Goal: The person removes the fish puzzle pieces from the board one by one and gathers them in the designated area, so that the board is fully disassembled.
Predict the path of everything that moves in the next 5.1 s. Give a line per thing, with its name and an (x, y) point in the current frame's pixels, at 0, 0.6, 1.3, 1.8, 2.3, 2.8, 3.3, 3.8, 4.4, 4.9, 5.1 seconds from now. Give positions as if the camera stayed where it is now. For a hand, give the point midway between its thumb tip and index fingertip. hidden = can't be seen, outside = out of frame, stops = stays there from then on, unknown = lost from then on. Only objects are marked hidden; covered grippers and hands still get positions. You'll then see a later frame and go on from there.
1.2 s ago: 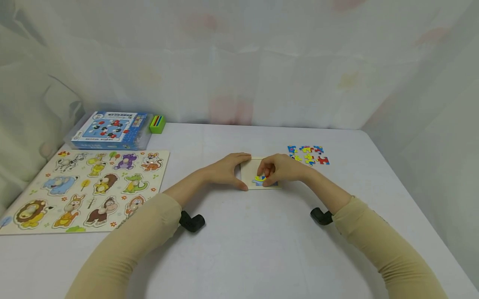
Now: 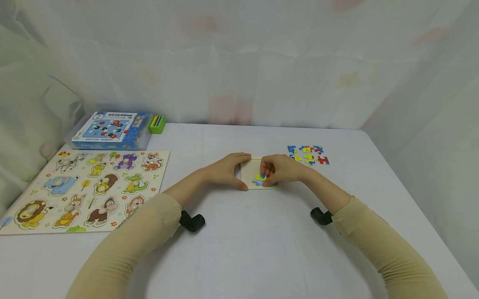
yellow and blue puzzle piece: (260, 180) (260, 180) (263, 172) (281, 162) (297, 163) (306, 167) (308, 169) stops
right hand: (258, 181) (258, 177) (259, 168) (278, 159) (294, 161) (305, 164) (307, 168) stops

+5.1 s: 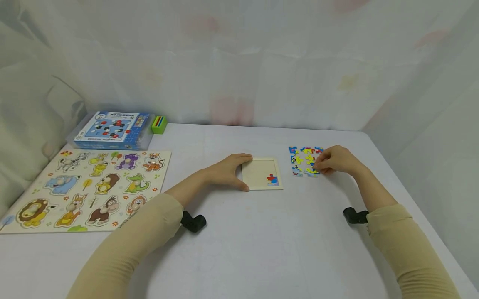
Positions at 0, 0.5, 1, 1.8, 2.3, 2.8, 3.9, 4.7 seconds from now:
right hand: (311, 167) (296, 166) (277, 174) (266, 183) (266, 183) (266, 184) (266, 182) (270, 174)

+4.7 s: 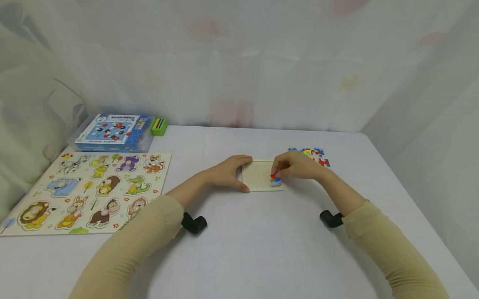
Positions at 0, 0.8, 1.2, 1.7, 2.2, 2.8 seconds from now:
red and blue puzzle piece: (275, 179) (309, 165) (321, 164) (326, 168) (326, 169) hidden
right hand: (270, 176) (306, 163) (316, 162) (323, 166) (323, 169) unknown

